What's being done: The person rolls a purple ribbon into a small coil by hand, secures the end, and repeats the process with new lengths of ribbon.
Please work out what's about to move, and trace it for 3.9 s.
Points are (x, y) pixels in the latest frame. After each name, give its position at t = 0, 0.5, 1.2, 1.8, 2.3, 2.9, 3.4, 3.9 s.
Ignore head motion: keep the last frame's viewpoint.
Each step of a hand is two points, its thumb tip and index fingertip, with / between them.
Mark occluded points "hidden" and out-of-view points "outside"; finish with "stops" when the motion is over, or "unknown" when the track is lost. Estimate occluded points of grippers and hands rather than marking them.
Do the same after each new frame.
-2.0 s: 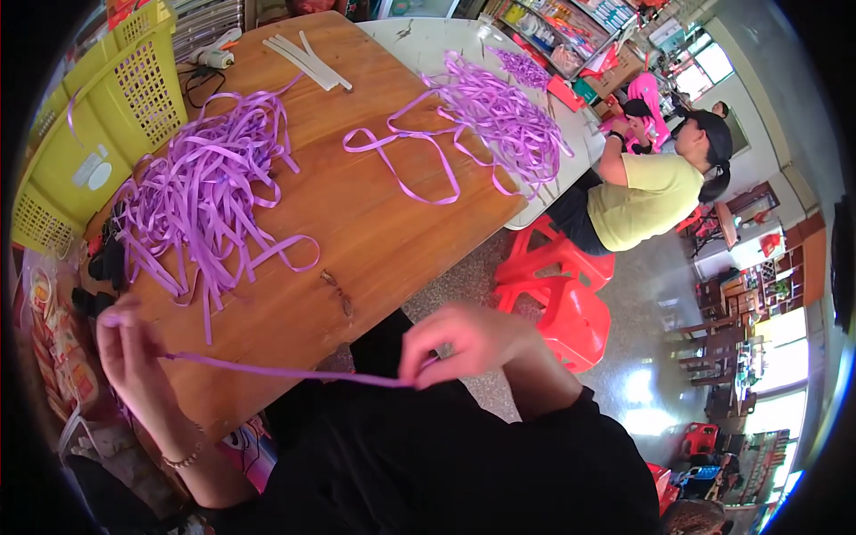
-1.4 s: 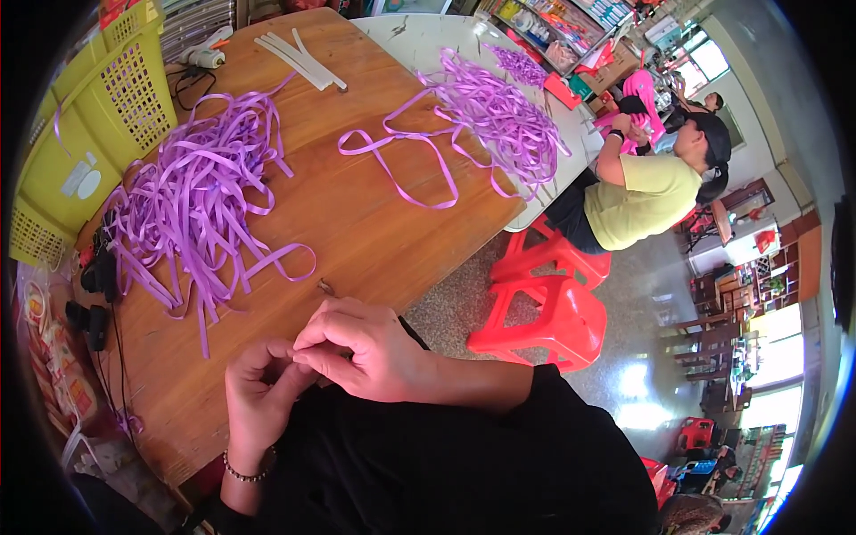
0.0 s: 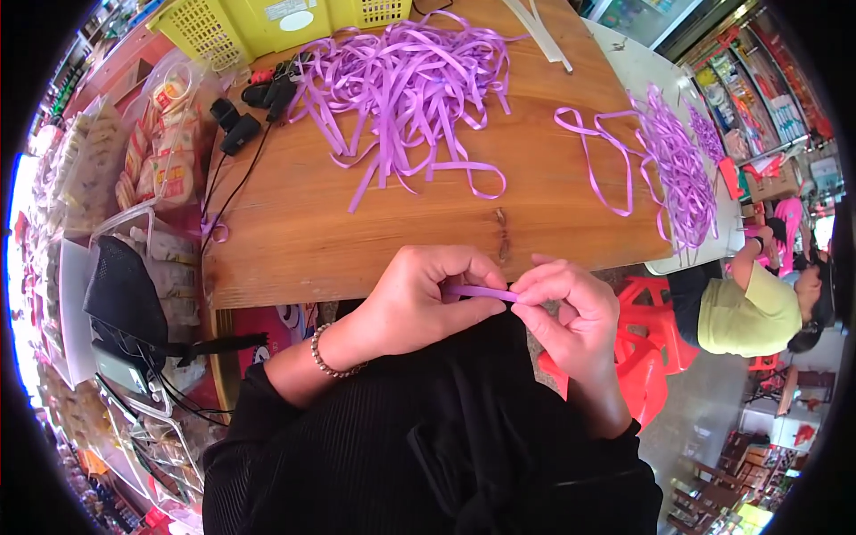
purple ribbon with small clasp: (492, 293) (490, 292) (493, 296) (489, 293) (506, 280) (510, 283) (507, 295) (490, 325)
left hand: (490, 307)/(494, 292) (485, 298)/(486, 293) (488, 299)/(487, 294) (488, 297)/(491, 292) (484, 282)/(486, 280) (488, 280)/(488, 277) (499, 272)/(507, 280) (509, 294)/(513, 304)
right hand: (516, 304)/(528, 299) (520, 308)/(532, 268) (508, 311)/(519, 285) (519, 298)/(527, 289) (531, 281)/(536, 279) (516, 288)/(516, 269) (526, 291)/(524, 283) (506, 323)/(507, 316)

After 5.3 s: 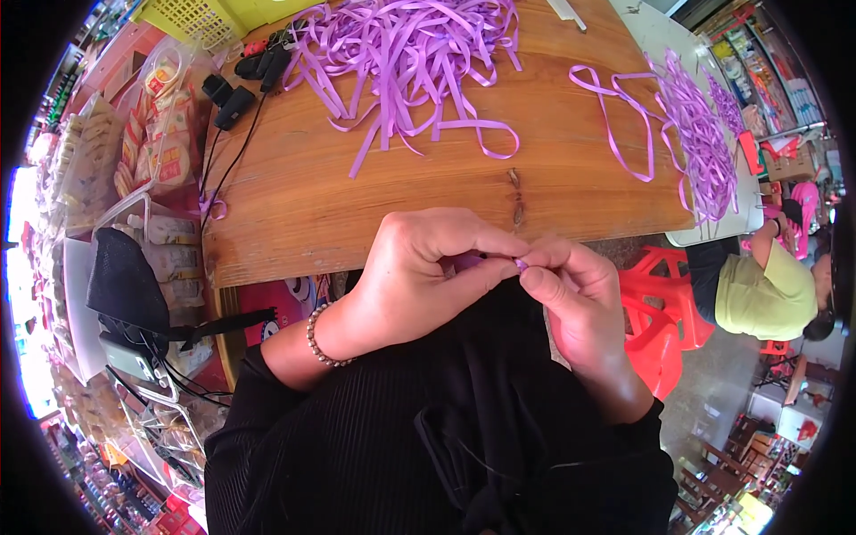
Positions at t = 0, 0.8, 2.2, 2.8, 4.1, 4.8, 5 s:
purple ribbon with small clasp: (515, 263) (520, 275) (518, 270) (525, 285) (522, 273) (519, 268) (517, 267)
left hand: (498, 268)/(512, 254) (509, 271)/(507, 270) (504, 278)/(513, 273) (507, 288)/(518, 286) (509, 261)/(506, 273) (508, 257)/(504, 271) (510, 265)/(502, 276)
right hand: (526, 278)/(524, 261) (531, 290)/(537, 285) (541, 270)/(542, 262) (523, 286)/(529, 275) (529, 271)/(537, 263) (530, 273)/(534, 256) (534, 268)/(539, 266)

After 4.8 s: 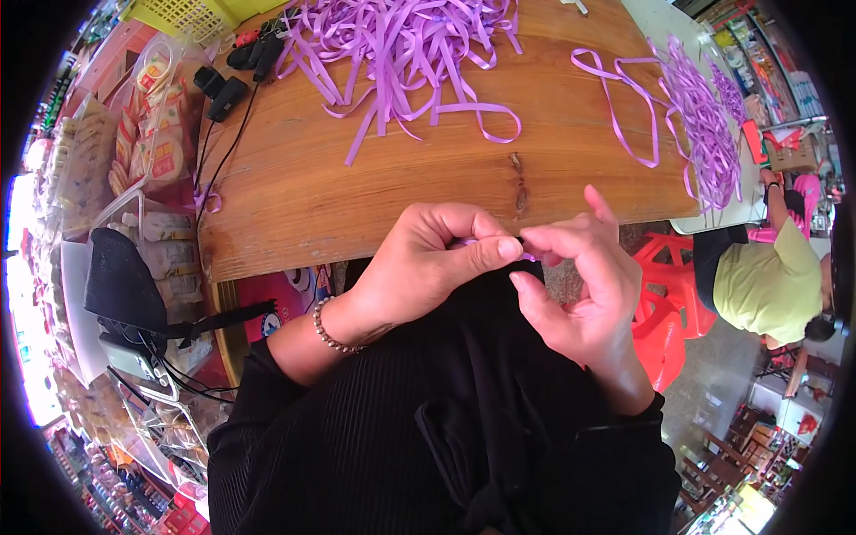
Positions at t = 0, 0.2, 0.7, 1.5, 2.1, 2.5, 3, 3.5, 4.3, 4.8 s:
purple ribbon with small clasp: (524, 255) (522, 255) (526, 250) (524, 248) (527, 253) (521, 254) (527, 254) (529, 245) (480, 227) (485, 205)
left hand: (512, 245)/(509, 259) (514, 253)/(506, 264) (516, 237)/(513, 251) (513, 253)/(523, 246) (513, 255)/(519, 249) (515, 261)/(516, 261) (516, 248)/(516, 254) (518, 246)/(514, 257) (449, 121)/(474, 128) (503, 233)/(527, 212)
right hand: (535, 261)/(540, 243) (539, 256)/(545, 254) (547, 270)/(554, 235) (550, 250)/(549, 248) (542, 254)/(541, 242) (541, 250)/(542, 251) (548, 259)/(550, 253) (551, 250)/(554, 246) (483, 250)/(467, 231) (526, 214)/(495, 231)

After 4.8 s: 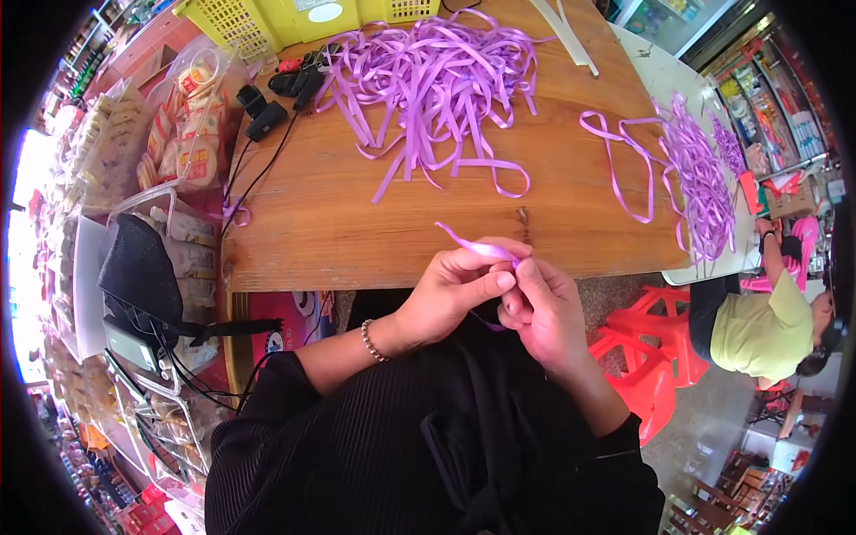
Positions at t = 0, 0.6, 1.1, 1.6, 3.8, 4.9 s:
purple ribbon with small clasp: (492, 251) (496, 257) (470, 220) (446, 233) (523, 294) (528, 292)
left hand: (506, 276)/(527, 260) (508, 281)/(519, 277) (350, 144)/(363, 141) (229, 142)/(230, 132) (503, 292)/(498, 286) (516, 297)/(515, 290)
right hand: (527, 261)/(499, 274) (520, 282)/(491, 280) (570, 286)/(559, 295) (638, 319)/(634, 326) (535, 305)/(540, 284) (532, 299)/(531, 281)

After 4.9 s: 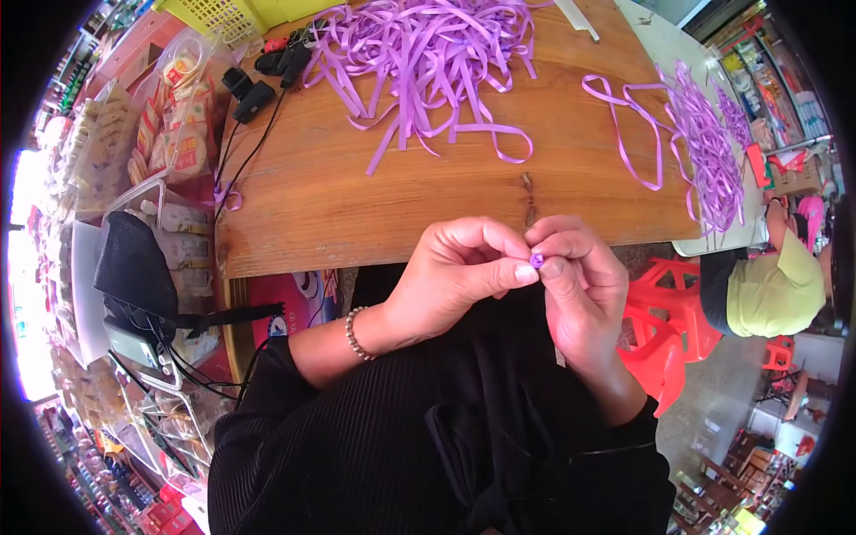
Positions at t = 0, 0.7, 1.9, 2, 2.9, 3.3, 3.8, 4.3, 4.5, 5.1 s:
purple ribbon with small clasp: (536, 261) (527, 262) (465, 237) (471, 212) (527, 268) (530, 247) (528, 256) stops
left hand: (524, 267)/(523, 259) (514, 244)/(523, 210) (237, 122)/(258, 107) (237, 128)/(257, 112) (484, 232)/(500, 215) (510, 252)/(526, 233) (511, 258)/(521, 249) (511, 263)/(517, 251) (509, 263)/(512, 253) (509, 259)/(511, 265)
right hand: (542, 269)/(540, 249) (582, 244)/(557, 235) (701, 243)/(696, 228) (699, 247)/(693, 233) (593, 256)/(589, 238) (544, 255)/(549, 240) (540, 257)/(546, 244) (543, 261)/(547, 251) (540, 255)/(545, 248) (546, 254)/(547, 248)

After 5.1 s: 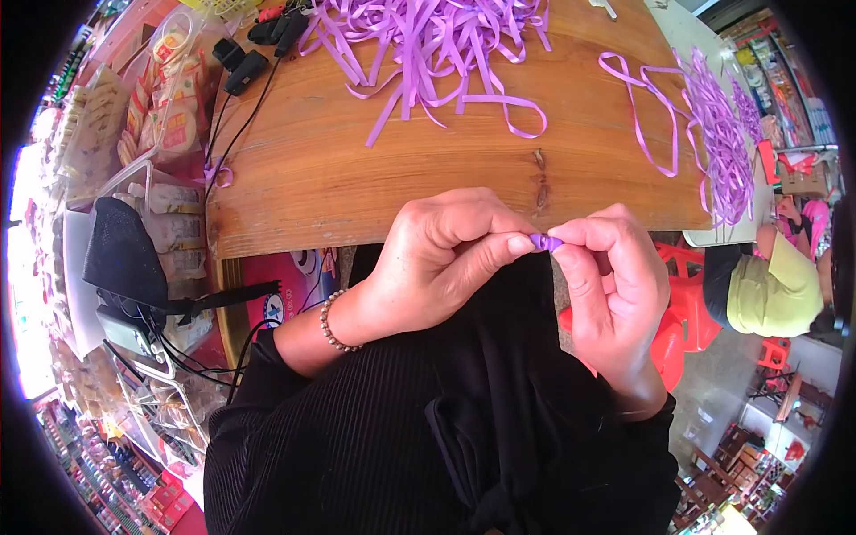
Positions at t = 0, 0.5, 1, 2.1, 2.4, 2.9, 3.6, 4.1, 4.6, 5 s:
purple ribbon with small clasp: (544, 242) (543, 244) (539, 251) (549, 259) (544, 272) (559, 270) (550, 274) (550, 275) (561, 270) (553, 273)
left hand: (522, 244)/(523, 251) (523, 249)/(524, 251) (522, 258)/(527, 253) (534, 272)/(534, 275) (533, 279)/(531, 276) (544, 279)/(546, 276) (535, 284)/(542, 269) (534, 281)/(535, 276) (538, 267)/(545, 277) (541, 279)/(540, 285)
right hand: (563, 242)/(565, 234) (562, 239)/(564, 236) (560, 257)/(562, 248) (557, 260)/(568, 248) (546, 275)/(558, 259) (556, 269)/(573, 253) (545, 280)/(565, 265) (547, 279)/(564, 264) (556, 270)/(570, 256) (552, 275)/(568, 264)

